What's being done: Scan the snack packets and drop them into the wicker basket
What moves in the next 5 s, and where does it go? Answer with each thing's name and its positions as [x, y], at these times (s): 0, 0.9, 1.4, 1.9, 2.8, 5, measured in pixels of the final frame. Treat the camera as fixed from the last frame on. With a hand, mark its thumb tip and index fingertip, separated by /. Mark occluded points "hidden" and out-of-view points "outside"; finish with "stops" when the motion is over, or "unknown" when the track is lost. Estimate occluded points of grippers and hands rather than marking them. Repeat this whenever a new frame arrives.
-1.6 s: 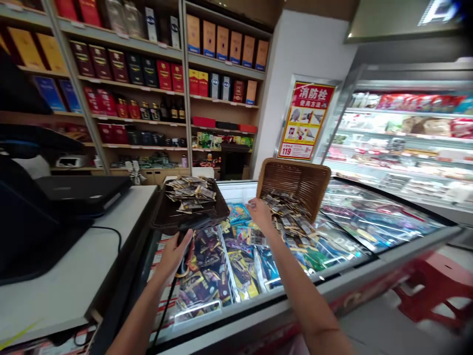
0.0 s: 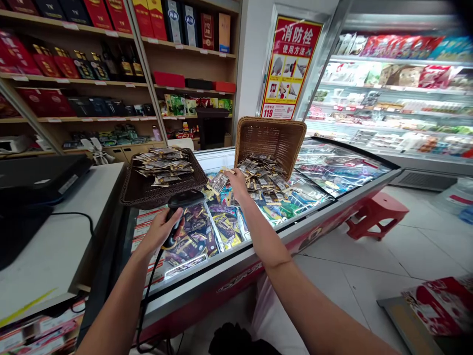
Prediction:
black barcode scanner: [180, 203] [176, 202] [162, 204] [161, 202] [174, 202] [159, 200]
gold-edged snack packet: [219, 182] [240, 172] hidden hidden hidden hidden
gold-edged snack packet: hidden hidden hidden [155, 162] [213, 185] [244, 168]
left hand: [186, 209]/[180, 222] [183, 209]/[177, 222] [167, 206]/[168, 219] [159, 205]/[165, 220] [176, 207]/[176, 220] [165, 201]/[164, 215]
right hand: [224, 171]/[229, 174] [240, 174]/[241, 170] [197, 162]/[196, 160] [151, 154]/[153, 156] [224, 169]/[223, 178] [244, 166]/[246, 162]

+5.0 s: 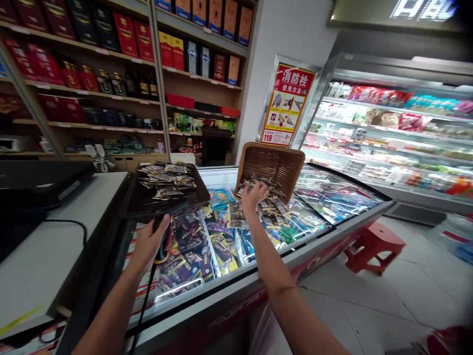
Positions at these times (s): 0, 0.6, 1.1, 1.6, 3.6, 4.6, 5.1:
black barcode scanner: [165, 214] [155, 213] [166, 217] [191, 222] [122, 207] [161, 226] [114, 229]
gold-edged snack packet: hidden [178, 181] [205, 190] [221, 205] hidden hidden hidden
left hand: [172, 215]/[168, 231] [159, 213]/[160, 230] [174, 217]/[170, 230] [195, 232]/[185, 246] [134, 209]/[129, 222] [169, 239]/[151, 255] [126, 234]/[119, 249]
right hand: [247, 186]/[250, 182] [179, 182]/[186, 180] [213, 179]/[212, 179] [232, 194]/[228, 193] unknown

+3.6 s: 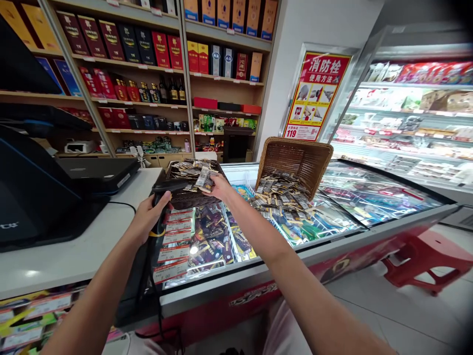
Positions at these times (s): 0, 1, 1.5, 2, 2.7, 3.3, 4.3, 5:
black barcode scanner: [164, 190] [194, 206] [160, 206] [129, 210] [138, 209] [151, 205] [157, 207] [177, 189]
dark brown wicker tray: [192, 183] [192, 183] [192, 183] [196, 182] [199, 179] [194, 177] [210, 180] [196, 181]
left hand: [173, 192]/[168, 203] [200, 216]/[186, 229] [169, 210]/[163, 222] [140, 212]/[137, 223] [148, 210]/[144, 222] [162, 210]/[155, 219] [166, 210]/[162, 223] [184, 189]/[178, 200]

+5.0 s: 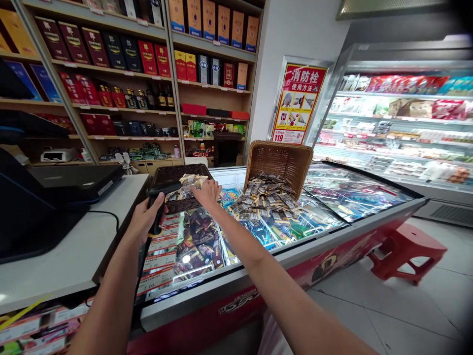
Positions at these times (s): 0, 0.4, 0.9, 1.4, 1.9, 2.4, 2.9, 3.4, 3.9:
black barcode scanner: [160, 194] [165, 193] [188, 202] [205, 205] [200, 203] [152, 193] [129, 214] [188, 214] [230, 214]
gold-edged snack packet: hidden [196, 184] [233, 190] [228, 192] [252, 186] [260, 183] hidden hidden hidden
gold-edged snack packet: hidden hidden hidden hidden hidden hidden [165, 193] [221, 195] [252, 200]
left hand: [167, 193]/[163, 206] [170, 194]/[167, 204] [189, 207]/[184, 218] [212, 215]/[202, 225] [208, 215]/[198, 221] [161, 190]/[157, 204] [135, 212]/[137, 225] [196, 220]/[188, 233] [237, 224]/[225, 237]
right hand: [192, 187]/[203, 184] [197, 182]/[202, 185] [239, 181]/[239, 184] [234, 181]/[235, 185] [259, 184]/[264, 182] [260, 183]/[264, 179] [166, 189]/[176, 188] [225, 188]/[233, 189] [258, 196]/[263, 198]

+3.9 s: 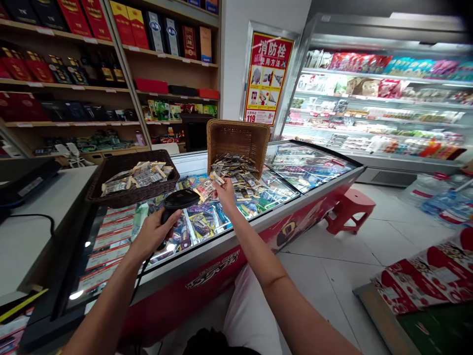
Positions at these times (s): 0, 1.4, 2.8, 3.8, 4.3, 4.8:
black barcode scanner: [176, 202] [158, 206] [144, 216] [181, 211] [134, 213] [77, 215]
gold-edged snack packet: [208, 185] [219, 170] hidden hidden hidden hidden
gold-edged snack packet: hidden hidden [184, 187] [219, 188] hidden hidden
left hand: [181, 211]/[174, 225] [163, 217]/[153, 230] [148, 227]/[142, 242] [186, 220]/[177, 233] unknown
right hand: [213, 181]/[219, 182] [224, 166]/[230, 168] [186, 175]/[194, 175] [228, 181]/[235, 181] [250, 176]/[257, 175] [124, 178]/[137, 183]

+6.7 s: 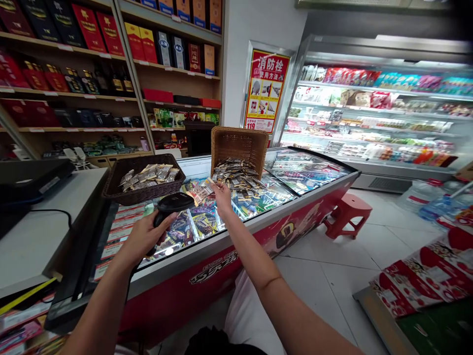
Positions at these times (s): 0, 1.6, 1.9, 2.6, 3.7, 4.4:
black barcode scanner: [171, 205] hidden hidden [143, 191] [111, 186] [98, 190]
gold-edged snack packet: hidden [159, 175] [161, 173] [172, 176] [221, 163] hidden
right hand: [209, 183]/[214, 186] [161, 171]/[170, 165] [165, 169]/[167, 169] [183, 167]/[183, 170] [221, 161]/[225, 158] [162, 175]/[164, 168]

